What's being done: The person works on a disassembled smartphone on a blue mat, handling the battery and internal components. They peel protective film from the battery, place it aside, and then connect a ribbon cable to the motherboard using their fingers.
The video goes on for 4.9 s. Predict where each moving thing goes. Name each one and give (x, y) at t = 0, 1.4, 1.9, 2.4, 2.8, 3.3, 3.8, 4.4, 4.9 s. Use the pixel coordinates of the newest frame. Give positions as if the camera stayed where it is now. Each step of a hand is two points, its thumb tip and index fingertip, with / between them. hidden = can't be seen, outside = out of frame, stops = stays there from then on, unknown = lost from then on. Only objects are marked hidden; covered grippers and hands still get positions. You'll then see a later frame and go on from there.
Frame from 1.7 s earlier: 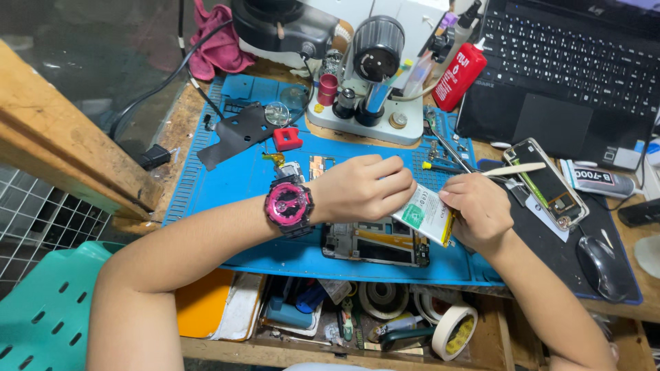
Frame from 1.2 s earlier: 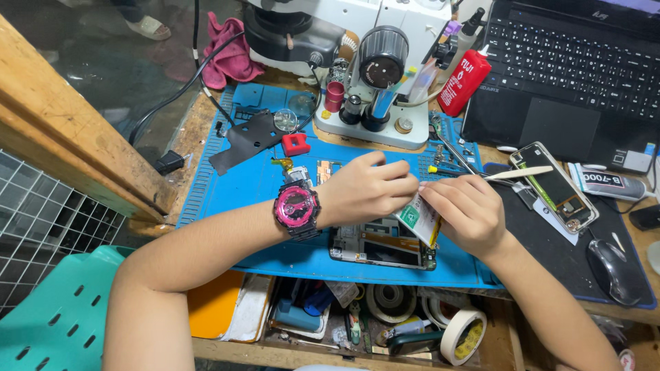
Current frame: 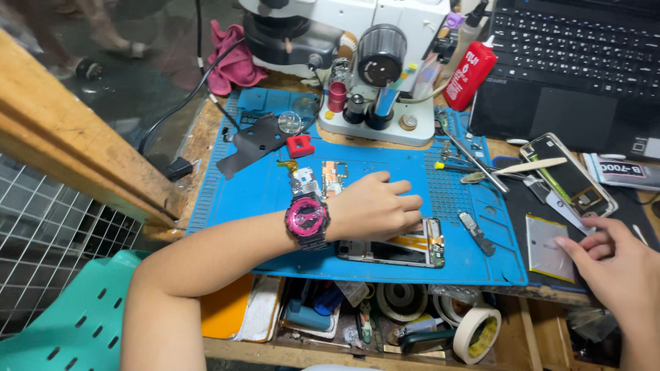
flat silver phone battery: (550, 248) (540, 233) stops
opened smartphone chassis with orange ribbon cable: (391, 243) (391, 243) (386, 244) (383, 245) (383, 227) (391, 214) stops
left hand: (416, 231)/(402, 219) (404, 235)/(392, 223) (377, 260)/(389, 213) (366, 221)/(373, 216) (366, 206)/(377, 193) (378, 194)/(381, 187) (399, 218)/(419, 204) (401, 229)/(424, 204) (401, 228)/(424, 205)
right hand: (574, 243)/(593, 230) (573, 238)/(565, 247) (453, 239)/(448, 212) (423, 228)/(422, 216) (426, 213)/(421, 207) (433, 198)/(422, 190) (441, 210)/(425, 195) (441, 232)/(434, 222) (442, 232)/(433, 222)

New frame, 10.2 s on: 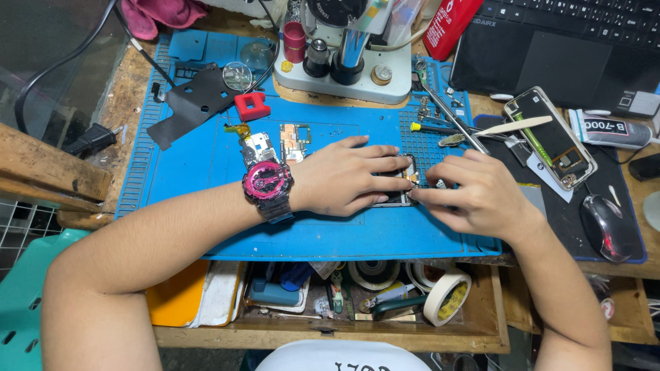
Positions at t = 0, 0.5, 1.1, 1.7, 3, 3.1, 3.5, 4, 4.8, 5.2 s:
right hand: (430, 204)/(417, 197) (430, 202)/(419, 194) (431, 203)/(419, 194) (429, 205)/(417, 196) (426, 205)/(415, 196) (426, 205)/(414, 196) (425, 202)/(417, 192) (424, 201)/(415, 191) (425, 202)/(415, 191) (425, 192)/(415, 181)

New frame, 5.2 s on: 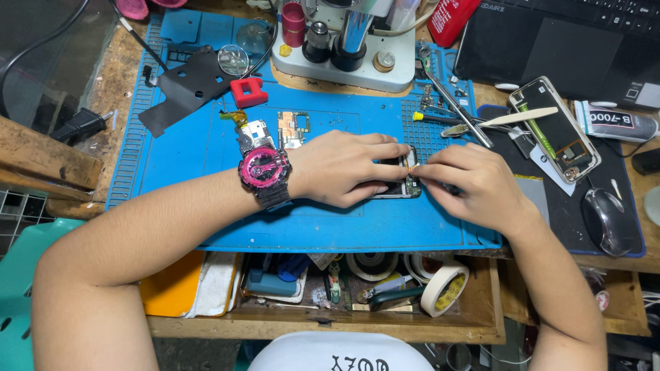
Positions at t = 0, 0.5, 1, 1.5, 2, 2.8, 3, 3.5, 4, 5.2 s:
right hand: (429, 185)/(419, 174) (434, 184)/(416, 172) (435, 180)/(414, 167) (429, 178)/(413, 166) (429, 174)/(415, 164) (409, 163)/(413, 157) (409, 163)/(415, 158) (410, 159)/(416, 155) (406, 160)/(413, 156) (423, 181)/(422, 170)

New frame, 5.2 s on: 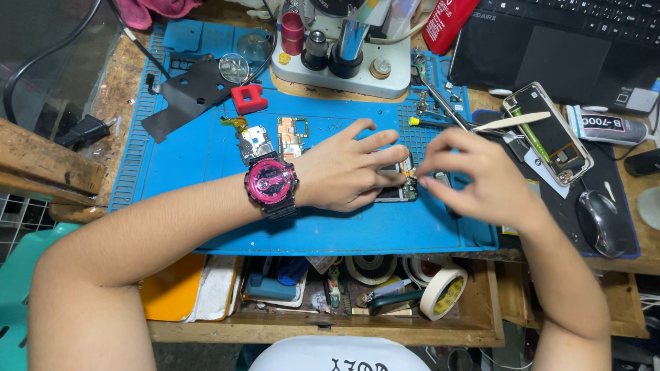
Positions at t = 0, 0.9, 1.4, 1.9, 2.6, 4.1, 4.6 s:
opened smartphone chassis with orange ribbon cable: (365, 177) (368, 178) (368, 175) (372, 174) (375, 168) stops
black and red computer mouse: (601, 224) (601, 224) (601, 224) (601, 224) (617, 225) stops
left hand: (381, 191)/(402, 180) (380, 193)/(402, 180) (378, 193)/(402, 178) (377, 194)/(407, 180) (392, 202)/(423, 185) (392, 206)/(423, 188) (393, 206)/(425, 191)
right hand: (424, 183)/(422, 172) (423, 198)/(417, 186) (422, 197)/(417, 185) (435, 191)/(431, 176) (593, 232)/(620, 207) (596, 224)/(607, 203) (601, 221)/(613, 200)

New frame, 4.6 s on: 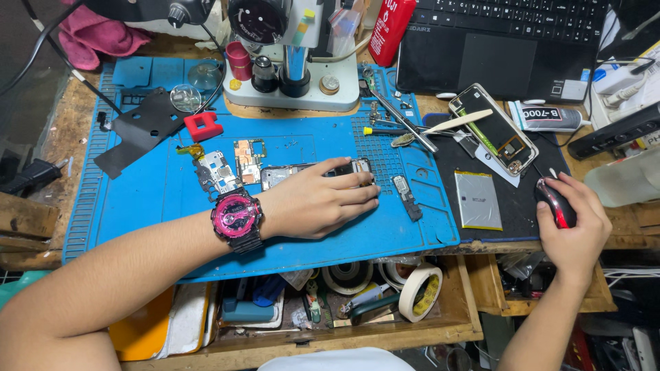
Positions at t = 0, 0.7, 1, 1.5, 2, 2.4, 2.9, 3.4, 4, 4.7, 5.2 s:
opened smartphone chassis with orange ribbon cable: (318, 182) (318, 182) (318, 182) (314, 189) (292, 198) (279, 191) (278, 193) (272, 193) stops
black and red computer mouse: (557, 204) (557, 205) (561, 205) (548, 214) stops
left hand: (349, 217)/(376, 198) (347, 215)/(375, 198) (342, 214)/(374, 199) (339, 219)/(363, 173) (301, 228)/(322, 193) (284, 226)/(300, 200) (296, 226)/(304, 204) (316, 226)/(307, 200) stops
right hand: (545, 206)/(551, 186) (546, 207)/(551, 186) (550, 205)/(567, 185) (436, 191)/(432, 181) (361, 209)/(344, 200) (338, 213)/(326, 205) stops

